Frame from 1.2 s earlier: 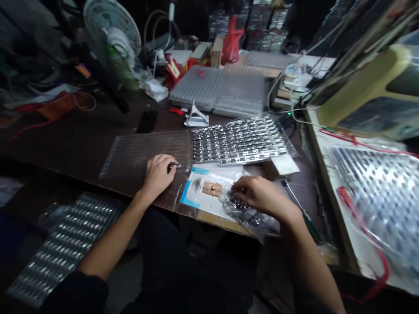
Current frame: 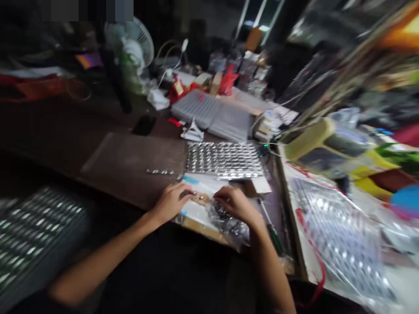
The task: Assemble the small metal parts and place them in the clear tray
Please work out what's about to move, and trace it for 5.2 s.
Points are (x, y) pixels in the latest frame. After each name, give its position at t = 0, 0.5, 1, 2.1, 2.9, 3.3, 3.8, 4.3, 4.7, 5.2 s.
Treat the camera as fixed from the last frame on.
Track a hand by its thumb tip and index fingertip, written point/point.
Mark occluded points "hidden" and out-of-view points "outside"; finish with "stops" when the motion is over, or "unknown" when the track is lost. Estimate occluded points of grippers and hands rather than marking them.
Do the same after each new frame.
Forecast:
small chrome metal link: (192, 193) (197, 196) (199, 197) (191, 191) (201, 180) (206, 195) (205, 197) (204, 196) (205, 196) (202, 193)
left hand: (191, 194)/(193, 194) (196, 196)/(199, 195) (196, 196)/(200, 196) (192, 190)/(192, 190) (199, 182)/(200, 180) (206, 197)/(205, 196) (206, 199)/(205, 198) (206, 199)/(205, 198) (205, 199)/(204, 199) (202, 194)/(203, 186)
right hand: (219, 199)/(212, 199) (215, 199)/(208, 200) (210, 199)/(202, 200) (205, 201)/(200, 199) (229, 204)/(223, 203) (227, 211)/(221, 210) (223, 212)/(219, 211) (223, 211)/(219, 212) (225, 211)/(220, 211) (213, 197)/(208, 198)

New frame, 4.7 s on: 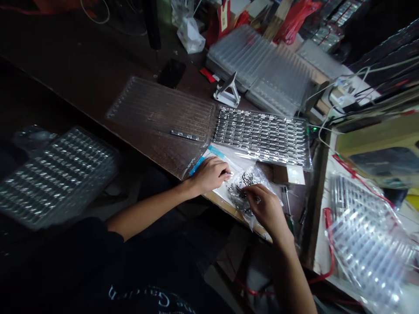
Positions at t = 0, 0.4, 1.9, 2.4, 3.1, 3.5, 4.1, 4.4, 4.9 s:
small chrome metal link: hidden hidden (250, 148) (230, 162) (224, 170) (220, 165) (221, 168) (223, 169) (223, 171)
left hand: (229, 175)/(227, 176) (230, 172)/(233, 164) (251, 151)/(252, 151) (228, 163)/(232, 162) (223, 170)/(223, 170) (219, 164)/(218, 165) (218, 169)/(219, 168) (221, 170)/(221, 169) (221, 171)/(222, 172)
right hand: (249, 192)/(242, 190) (239, 177)/(233, 176) (246, 190)/(241, 192) (251, 187)/(243, 186) (235, 173)/(229, 171) (230, 174)/(223, 172) (232, 177)/(228, 176) (236, 179)/(234, 177) (241, 187)/(238, 185)

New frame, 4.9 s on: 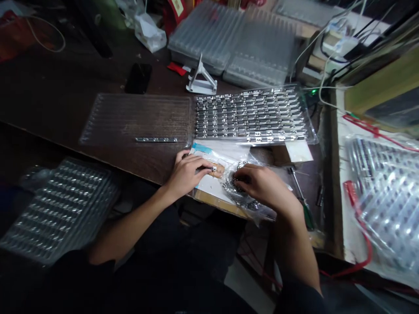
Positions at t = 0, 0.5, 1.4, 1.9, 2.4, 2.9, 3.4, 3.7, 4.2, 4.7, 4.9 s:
small chrome metal link: (213, 168) (205, 164) (207, 164) (223, 166) (221, 169) (211, 166) (183, 135) (179, 138) (171, 138) hidden hidden
left hand: (211, 169)/(212, 169) (205, 164)/(205, 163) (205, 164)/(204, 162) (220, 170)/(218, 169) (220, 170)/(216, 171) (209, 166)/(208, 161) (179, 134)/(181, 134) (178, 138)/(178, 139) (167, 138)/(170, 136) (256, 138)/(254, 136) (245, 143)/(245, 142)
right hand: (238, 181)/(235, 179) (236, 185)/(233, 184) (218, 169)/(209, 163) (229, 166)/(219, 163) (236, 162)/(226, 162) (223, 169)/(215, 171) (219, 172)/(205, 166) (236, 168)/(226, 167) (239, 184)/(234, 182) (240, 180)/(230, 179) (240, 171)/(233, 171)

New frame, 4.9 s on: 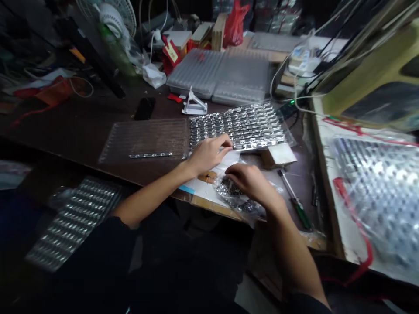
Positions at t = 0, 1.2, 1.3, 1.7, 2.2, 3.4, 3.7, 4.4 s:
small chrome metal link: (231, 147) (200, 174) (201, 176) (200, 176) (194, 170) (213, 175) (211, 173) (176, 151)
left hand: (228, 151)/(229, 150) (198, 172)/(201, 174) (198, 176)/(201, 175) (199, 176)/(200, 173) (195, 170)/(195, 169) (213, 177)/(209, 177) (211, 174)/(209, 175) (174, 151)/(175, 150)
right hand: (228, 175)/(223, 176) (211, 177)/(206, 178) (205, 179)/(204, 179) (207, 182)/(202, 179) (233, 191)/(228, 185) (229, 177)/(226, 178) (227, 171)/(223, 173) (208, 176)/(201, 170)

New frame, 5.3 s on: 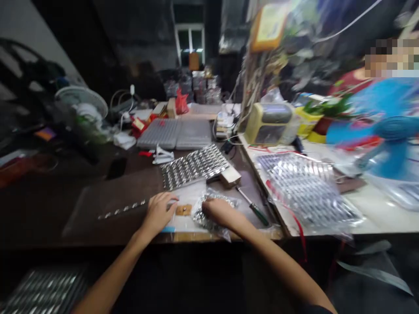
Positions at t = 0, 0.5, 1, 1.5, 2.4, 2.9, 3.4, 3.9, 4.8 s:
small chrome metal link: (175, 201) hidden hidden hidden (178, 207) (182, 208) (175, 210) (186, 205) (181, 203)
left hand: (175, 200)/(180, 199) (200, 210)/(200, 212) (201, 222)/(202, 216) (198, 199)/(199, 195) (175, 207)/(176, 205) (181, 209)/(181, 209) (174, 209)/(174, 209) (189, 206)/(186, 206) (180, 203)/(179, 202)
right hand: (209, 208)/(206, 211) (210, 215)/(211, 219) (205, 221)/(205, 225) (211, 208)/(209, 206) (202, 199)/(196, 201) (190, 202)/(187, 204) (184, 209)/(182, 211) (204, 208)/(202, 206) (190, 202)/(185, 205)

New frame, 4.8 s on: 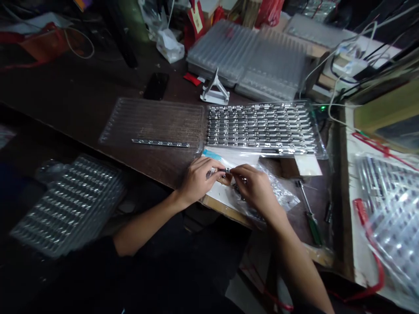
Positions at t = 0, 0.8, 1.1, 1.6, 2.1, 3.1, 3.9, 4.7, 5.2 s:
small chrome metal link: (225, 170) (191, 141) (190, 144) hidden hidden hidden hidden hidden hidden
small chrome metal link: hidden hidden hidden (278, 148) (255, 160) (222, 176) (214, 170) (229, 177) (215, 170)
left hand: (225, 172)/(224, 170) (192, 143)/(193, 142) (185, 143)/(188, 144) (279, 149)/(280, 148) (252, 161)/(253, 160) (220, 176)/(222, 176) (214, 171)/(214, 169) (230, 178)/(228, 178) (215, 172)/(214, 166)
right hand: (234, 175)/(226, 173) (243, 177)/(235, 173) (251, 188)/(245, 184) (246, 193)/(241, 196) (249, 185)/(240, 183) (232, 176)/(226, 177) (224, 179)/(217, 177) (249, 184)/(249, 188) (226, 178)/(219, 177)

